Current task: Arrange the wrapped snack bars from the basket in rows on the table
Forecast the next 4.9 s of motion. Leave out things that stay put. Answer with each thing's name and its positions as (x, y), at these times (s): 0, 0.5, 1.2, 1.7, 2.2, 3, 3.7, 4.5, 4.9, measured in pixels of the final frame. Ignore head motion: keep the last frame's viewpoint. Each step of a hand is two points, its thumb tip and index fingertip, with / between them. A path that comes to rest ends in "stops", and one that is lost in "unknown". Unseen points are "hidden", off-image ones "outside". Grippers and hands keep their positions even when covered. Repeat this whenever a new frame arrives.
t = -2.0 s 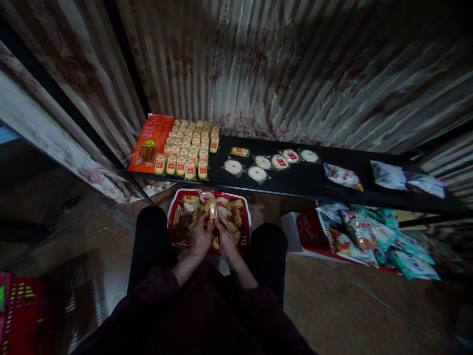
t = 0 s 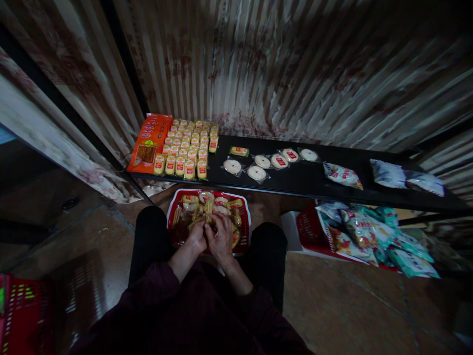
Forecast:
yellow wrapped snack bar with red label: (208, 211) (210, 211) (211, 212) (218, 213) (217, 212) (220, 192) (220, 161) (217, 150) (215, 150)
left hand: (211, 220)/(210, 219) (210, 220)/(210, 217) (209, 223)/(209, 217) (212, 230)/(214, 215) (213, 231)/(216, 216) (213, 210)/(216, 198) (216, 171)/(216, 162) (219, 156)/(218, 153) (220, 157)/(220, 153)
right hand: (208, 224)/(208, 215) (215, 222)/(211, 217) (216, 220)/(214, 215) (217, 219)/(217, 215) (219, 219)/(219, 214) (221, 201)/(221, 197) (219, 167)/(222, 161) (220, 156)/(219, 149) (220, 154)/(218, 151)

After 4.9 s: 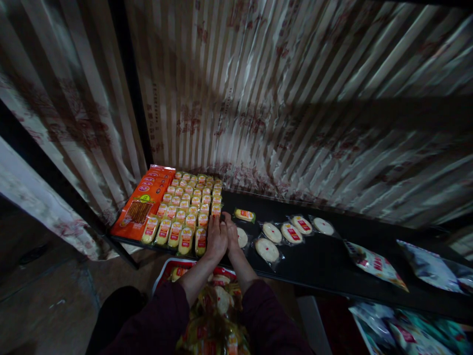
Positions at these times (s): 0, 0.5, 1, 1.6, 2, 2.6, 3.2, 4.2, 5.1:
yellow wrapped snack bar with red label: hidden hidden hidden hidden hidden hidden hidden (199, 330) (207, 318)
left hand: (221, 224)/(221, 217) (223, 222)/(221, 214) (222, 221)/(221, 214) (222, 222)/(222, 216) (223, 224)/(223, 218) (220, 262)/(221, 248) (204, 325)/(211, 307) (189, 347)/(200, 320) (205, 346)/(207, 311)

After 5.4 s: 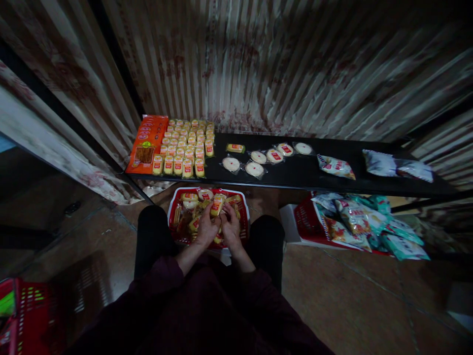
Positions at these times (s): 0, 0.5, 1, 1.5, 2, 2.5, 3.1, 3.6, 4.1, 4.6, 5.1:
yellow wrapped snack bar with red label: (217, 205) (219, 202) (218, 205) (217, 203) (214, 203) (214, 203) (220, 203) (219, 201) (219, 195) (220, 187) (219, 177)
left hand: (218, 218)/(216, 203) (222, 212)/(220, 205) (216, 207)/(216, 206) (215, 208)/(217, 209) unknown

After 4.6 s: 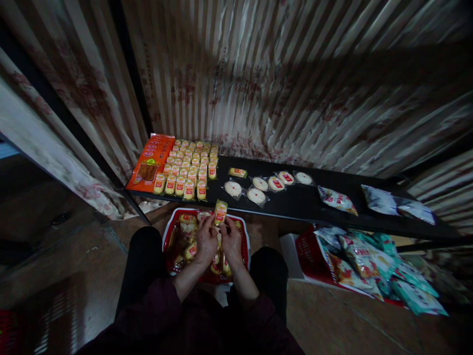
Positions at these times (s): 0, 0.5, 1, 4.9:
yellow wrapped snack bar with red label: (220, 213) (220, 202) (218, 188) (211, 177)
left hand: (212, 229)/(217, 216) (213, 216)/(216, 204) (214, 203)/(217, 192) (221, 197)/(221, 190)
right hand: (222, 223)/(221, 216) (222, 211)/(221, 205) (220, 196)/(220, 191) (212, 189)/(214, 184)

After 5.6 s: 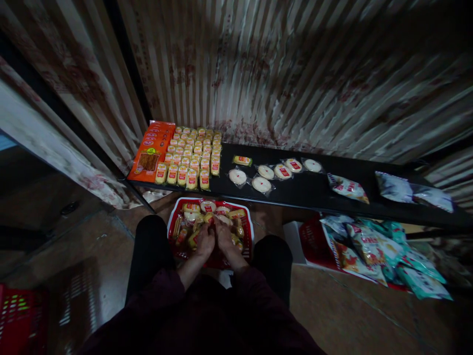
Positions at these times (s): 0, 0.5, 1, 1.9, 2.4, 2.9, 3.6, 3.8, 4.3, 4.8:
left hand: (211, 230)/(213, 223) (210, 232)/(210, 221) (213, 226)/(214, 216) (212, 223)/(206, 212) (210, 221)/(205, 217) unknown
right hand: (215, 226)/(208, 216) (218, 227)/(213, 217) (219, 224)/(217, 214) (221, 226)/(219, 219) (222, 224)/(220, 217) (221, 224)/(221, 216) (222, 222)/(222, 218) (222, 223)/(221, 219) (221, 222)/(219, 223) unknown

